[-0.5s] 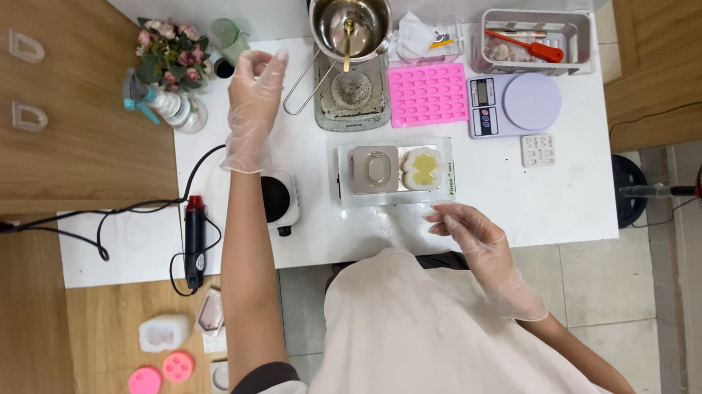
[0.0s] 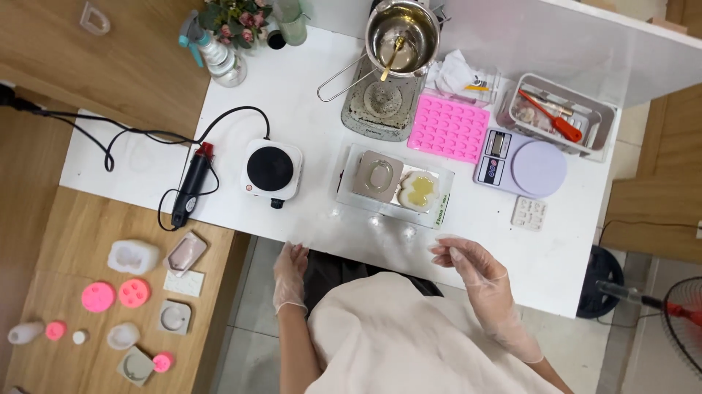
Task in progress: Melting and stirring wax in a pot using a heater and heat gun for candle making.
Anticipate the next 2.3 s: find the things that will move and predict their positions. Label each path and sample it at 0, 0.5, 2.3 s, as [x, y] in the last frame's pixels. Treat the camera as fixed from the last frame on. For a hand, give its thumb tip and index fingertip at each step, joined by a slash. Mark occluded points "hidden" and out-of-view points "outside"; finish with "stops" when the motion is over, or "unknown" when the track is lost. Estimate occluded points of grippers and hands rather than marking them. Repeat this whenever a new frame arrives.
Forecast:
white electric hot plate with black top: [271, 172] [274, 167] [220, 185]
left hand: [290, 268]/[306, 250] [296, 175]/[300, 170] unknown
right hand: [453, 257]/[442, 241] [501, 267]/[487, 254] [441, 251]/[434, 236]

